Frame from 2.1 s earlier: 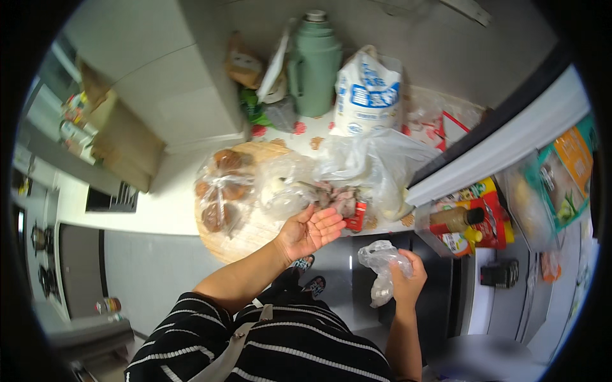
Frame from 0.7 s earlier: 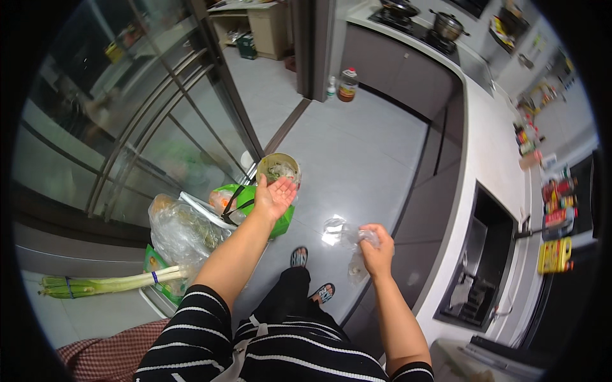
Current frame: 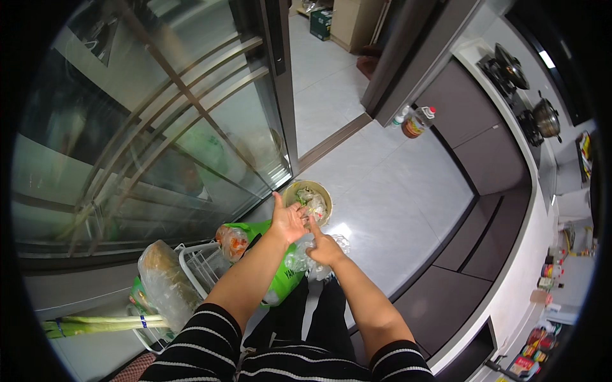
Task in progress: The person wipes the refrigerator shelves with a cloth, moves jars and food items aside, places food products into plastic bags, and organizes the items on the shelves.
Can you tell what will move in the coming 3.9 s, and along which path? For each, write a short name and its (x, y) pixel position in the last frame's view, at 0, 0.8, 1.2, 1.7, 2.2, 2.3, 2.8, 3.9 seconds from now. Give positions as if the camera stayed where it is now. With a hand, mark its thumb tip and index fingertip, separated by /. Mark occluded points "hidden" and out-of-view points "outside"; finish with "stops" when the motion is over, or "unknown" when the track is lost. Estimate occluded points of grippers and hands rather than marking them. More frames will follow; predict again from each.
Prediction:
small clear plastic bag: (314, 260) (343, 240) (221, 379) outside outside outside hidden outside
left hand: (272, 191)/(300, 205) (265, 211)/(298, 208) outside/(167, 341) outside outside outside unknown
right hand: (306, 252)/(307, 215) (321, 254)/(301, 223) (216, 374)/(181, 355) outside outside outside unknown

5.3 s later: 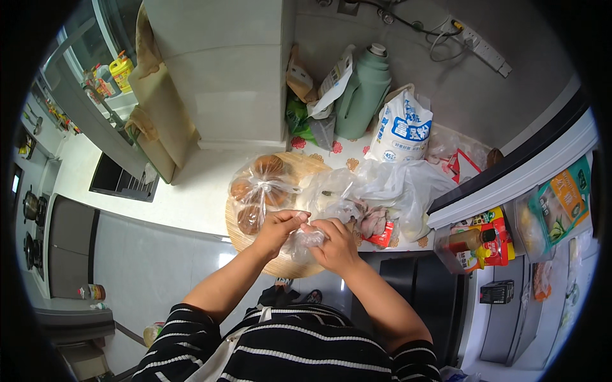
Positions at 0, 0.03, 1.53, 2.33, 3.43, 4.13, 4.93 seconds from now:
small clear plastic bag: (303, 244) (305, 244) (392, 272) (413, 347) (290, 219) hidden hidden
left hand: (303, 216)/(307, 216) (302, 215)/(305, 216) (402, 264)/(396, 267) (436, 350)/(431, 348) (290, 222)/(297, 208) (471, 362)/(470, 359) unknown
right hand: (311, 244)/(309, 233) (313, 243)/(312, 234) (398, 275)/(413, 268) (427, 352)/(436, 351) (368, 292)/(377, 279) (450, 367)/(476, 367) unknown

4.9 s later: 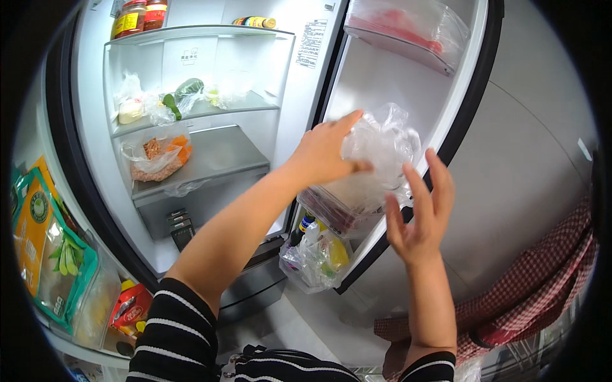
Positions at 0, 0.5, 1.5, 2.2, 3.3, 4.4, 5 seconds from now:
large translucent plastic bag of pale food: (375, 162) (352, 170) (374, 130) (338, 95) (251, 188) (271, 282) (268, 248)
left hand: (356, 153)/(349, 118) (334, 104)/(338, 104) (358, 199)/(340, 125) (342, 170)/(297, 123) (292, 226)/(290, 188) (248, 274)/(246, 256) (221, 256)/(222, 235)
right hand: (395, 195)/(409, 167) (387, 149)/(383, 127) (405, 23)/(410, 21) outside (231, 31)/(214, 14) (291, 302)/(300, 267) (332, 214)/(322, 224)

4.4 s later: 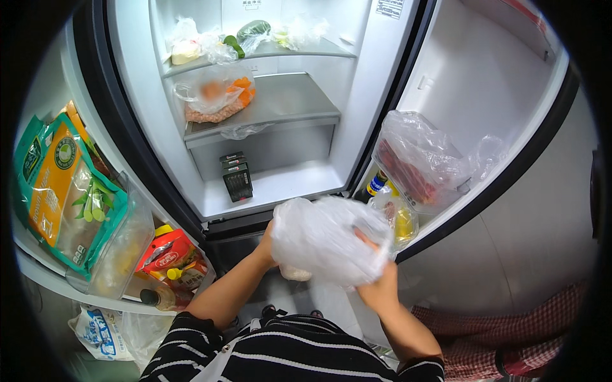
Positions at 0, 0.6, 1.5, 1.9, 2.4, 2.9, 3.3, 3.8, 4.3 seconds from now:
large translucent plastic bag of pale food: (325, 244) (333, 207) (238, 381) outside outside outside outside outside outside
left hand: (302, 231)/(303, 210) (276, 207)/(281, 184) outside unknown
right hand: (344, 271)/(363, 233) (420, 182)/(404, 191) (250, 370)/(238, 358) outside outside outside outside outside unknown

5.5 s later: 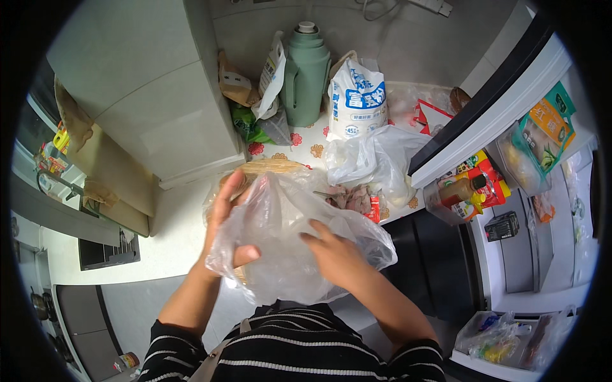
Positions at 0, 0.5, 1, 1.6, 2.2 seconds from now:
large translucent plastic bag of pale food: (287, 239) (303, 240) (304, 213) (335, 261) (310, 246)
left hand: (254, 261)/(237, 171) (283, 260)/(284, 235) (298, 218)/(302, 206) (319, 265)/(323, 245) (293, 210)/(327, 229)
right hand: (322, 255)/(309, 240) (319, 262)/(337, 220) (332, 238)/(329, 222) (349, 257)/(344, 251) (306, 297)/(309, 284)

